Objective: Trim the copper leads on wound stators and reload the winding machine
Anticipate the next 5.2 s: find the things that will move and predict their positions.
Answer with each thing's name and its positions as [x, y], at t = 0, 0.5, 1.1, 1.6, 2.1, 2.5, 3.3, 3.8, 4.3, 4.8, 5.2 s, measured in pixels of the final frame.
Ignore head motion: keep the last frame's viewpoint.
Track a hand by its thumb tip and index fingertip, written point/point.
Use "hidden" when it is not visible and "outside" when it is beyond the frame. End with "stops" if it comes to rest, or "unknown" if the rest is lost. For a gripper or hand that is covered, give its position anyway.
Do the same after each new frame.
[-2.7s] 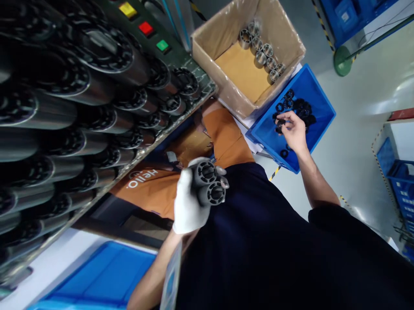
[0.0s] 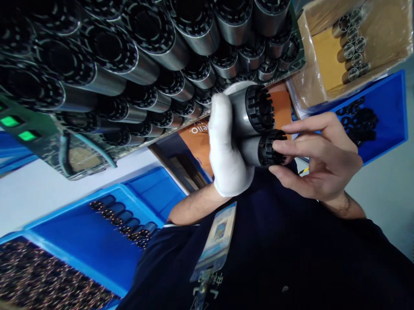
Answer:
pair of steel stator cores: [257, 127] [229, 106] [177, 67] outside hidden hidden hidden hidden hidden hidden hidden
pair of steel stator cores: hidden hidden hidden [348, 30] [348, 30] [348, 30] [355, 26] [342, 50] [321, 87] [284, 153] [223, 160]
bunch of black plastic end caps: [277, 147] [274, 161] hidden hidden hidden hidden hidden hidden hidden hidden hidden
bunch of black plastic end caps: hidden hidden hidden hidden [324, 158] [321, 156] [315, 155] [317, 153] [313, 154] [301, 156] [280, 155]
right hand: [269, 170]/[273, 151] [267, 181]/[272, 167] [291, 151]/[285, 84] [267, 160]/[258, 149] [323, 170]/[319, 154] [317, 163]/[313, 151] [317, 158]/[310, 152] [317, 157]/[310, 148] [326, 151]/[323, 144] [297, 157]/[293, 151] [256, 167]/[268, 147]

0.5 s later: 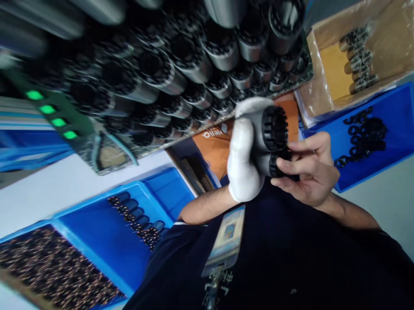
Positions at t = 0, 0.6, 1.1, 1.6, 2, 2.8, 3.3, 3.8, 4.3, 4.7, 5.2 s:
pair of steel stator cores: [246, 117] [209, 87] [177, 4] hidden hidden hidden hidden hidden hidden hidden hidden
pair of steel stator cores: hidden hidden [355, 46] [355, 46] [355, 46] [361, 43] [348, 65] [328, 98] [292, 159] [238, 163] [241, 169]
bunch of black plastic end caps: hidden hidden hidden [331, 167] [328, 164] [323, 164] [325, 161] [320, 162] [309, 163] [288, 161] [291, 162]
right hand: [276, 184]/[282, 170] [299, 157]/[296, 100] [275, 166]/[267, 155] [331, 178]/[327, 163] [324, 172]/[320, 159] [324, 166]/[317, 160] [324, 166]/[317, 156] [334, 159]/[330, 153] [304, 164]/[301, 158] [265, 171]/[278, 153] [271, 156]/[261, 149]

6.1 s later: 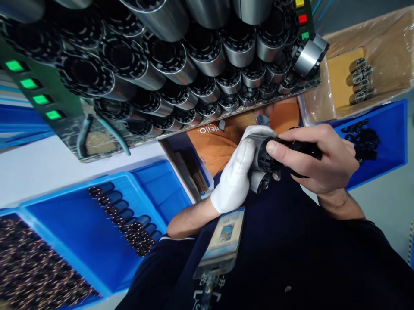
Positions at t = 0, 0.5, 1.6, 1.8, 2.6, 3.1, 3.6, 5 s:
pair of steel stator cores: [262, 161] [245, 149] [255, 139] [263, 146] [251, 137] [272, 147] [287, 155] [261, 137]
bunch of black plastic end caps: [302, 155] [313, 153] [296, 175] [297, 182] [308, 178] [351, 140] hidden hidden
bunch of black plastic end caps: hidden hidden hidden hidden hidden hidden [353, 135] [288, 154]
left hand: [245, 133]/[272, 136] [253, 136]/[253, 123] [216, 91]/[259, 112] [248, 108]/[272, 120] [275, 103]/[291, 103] unknown
right hand: [274, 146]/[261, 148] [278, 156]/[288, 148] [264, 174]/[267, 178] [267, 180]/[267, 186] [273, 184]/[285, 174] [341, 131]/[333, 132] [345, 135]/[347, 135] [281, 177]/[286, 167]

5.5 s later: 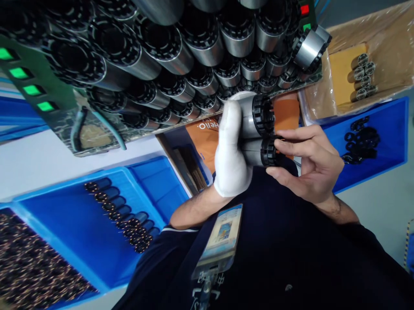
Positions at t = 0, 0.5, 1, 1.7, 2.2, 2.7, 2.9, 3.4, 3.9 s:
pair of steel stator cores: [257, 132] [203, 106] [89, 53] hidden hidden hidden hidden hidden hidden
steel stator core with black caps: [309, 50] [309, 50] [309, 50] [309, 50] [320, 49] hidden hidden hidden hidden
steel stator core with black caps: [323, 36] [323, 36] [323, 36] [323, 36] [312, 50] [313, 44] [340, 32] [294, 34] [289, 23]

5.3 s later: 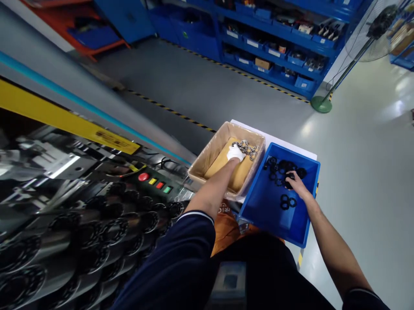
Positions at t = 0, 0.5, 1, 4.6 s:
pair of steel stator cores: hidden hidden [248, 287] [209, 261]
bunch of black plastic end caps: [290, 179] [288, 197] [272, 293] [229, 268]
right hand: [284, 176]/[285, 175] [287, 192]/[284, 185] outside/[265, 292] [216, 270]/[200, 262]

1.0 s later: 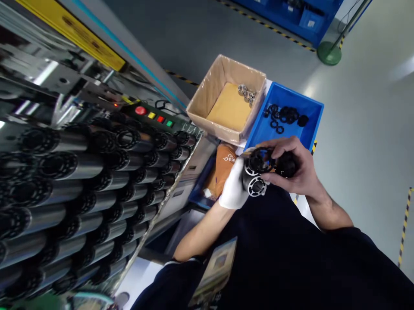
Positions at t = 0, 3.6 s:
pair of steel stator cores: [255, 175] [219, 167]
bunch of black plastic end caps: [277, 162] [238, 160]
left hand: [240, 151]/[255, 150] [201, 153]/[223, 152]
right hand: [259, 186]/[272, 159] [227, 168]/[212, 154]

